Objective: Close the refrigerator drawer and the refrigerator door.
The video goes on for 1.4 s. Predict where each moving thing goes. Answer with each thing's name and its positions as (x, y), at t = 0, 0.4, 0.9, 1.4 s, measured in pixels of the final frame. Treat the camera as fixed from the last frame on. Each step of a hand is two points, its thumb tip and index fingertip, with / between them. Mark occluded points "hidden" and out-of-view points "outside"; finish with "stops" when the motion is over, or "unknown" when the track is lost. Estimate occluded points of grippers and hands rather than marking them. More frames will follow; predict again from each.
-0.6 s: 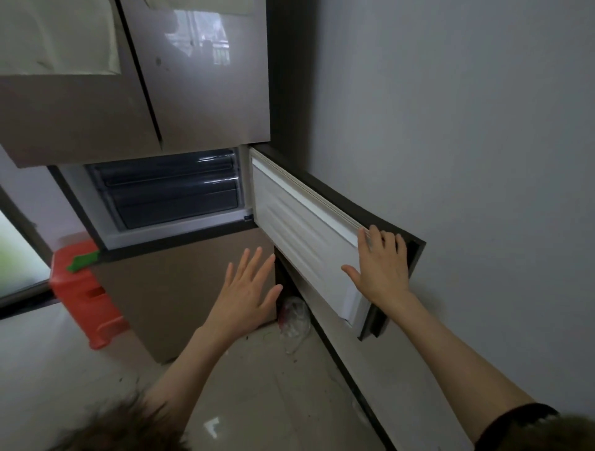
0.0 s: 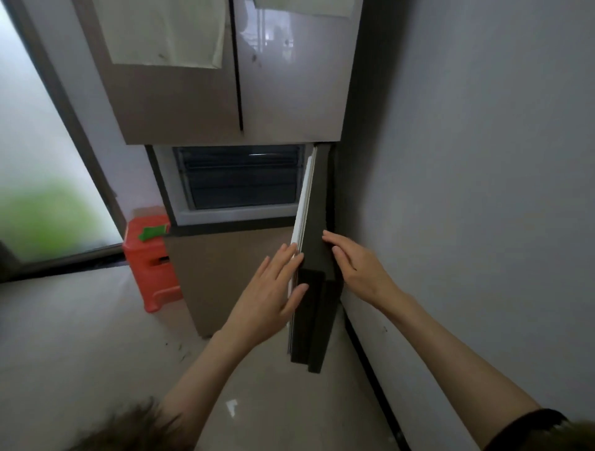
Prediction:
brown refrigerator compartment door with white lining: (314, 251) (242, 227) (222, 190) (229, 175)
left hand: (309, 286)/(304, 248) (216, 258)/(201, 220) (142, 199)/(137, 177) (148, 189)/(141, 162)
right hand: (331, 248)/(320, 233) (230, 241)/(220, 211) (191, 208)/(181, 182) (184, 186)/(171, 159)

